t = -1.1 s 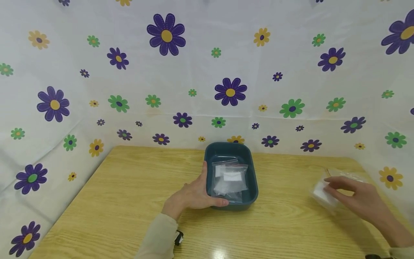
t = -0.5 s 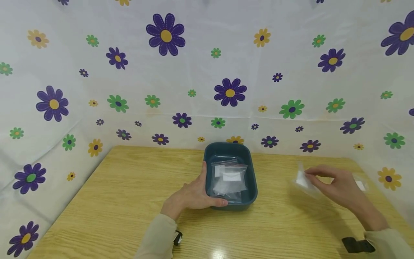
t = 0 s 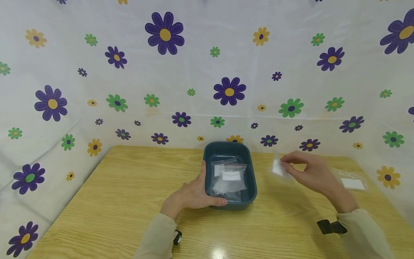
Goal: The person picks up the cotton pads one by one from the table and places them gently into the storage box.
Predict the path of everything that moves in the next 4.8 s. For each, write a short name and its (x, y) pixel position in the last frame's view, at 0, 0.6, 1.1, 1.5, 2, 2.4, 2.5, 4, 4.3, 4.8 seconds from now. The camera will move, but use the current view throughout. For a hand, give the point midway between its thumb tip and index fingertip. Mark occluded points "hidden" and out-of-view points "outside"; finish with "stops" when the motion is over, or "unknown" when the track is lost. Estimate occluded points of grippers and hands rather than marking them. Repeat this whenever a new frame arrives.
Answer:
cotton pad in clear plastic bag: (280, 169) (252, 165) (235, 169) (231, 177) stops
right hand: (281, 164) (253, 159) (234, 164) (227, 172) (228, 177) (231, 169) (236, 167) (308, 163) (320, 165) (336, 169)

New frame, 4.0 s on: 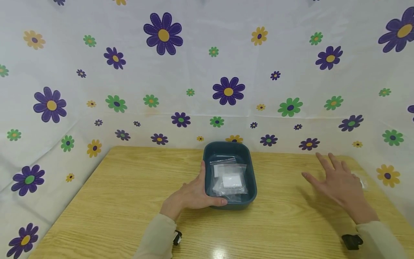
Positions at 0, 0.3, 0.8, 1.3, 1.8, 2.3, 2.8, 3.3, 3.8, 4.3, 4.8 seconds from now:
cotton pad in clear plastic bag: (361, 183) (361, 183) (343, 176) (342, 177) (331, 181) (331, 181) (331, 179) (320, 172) (302, 167) (286, 163) (266, 159)
right hand: (308, 162) (319, 164) (335, 168) (343, 172) (326, 177) (327, 179) (328, 179) (318, 174) (303, 170) (289, 167) (272, 163)

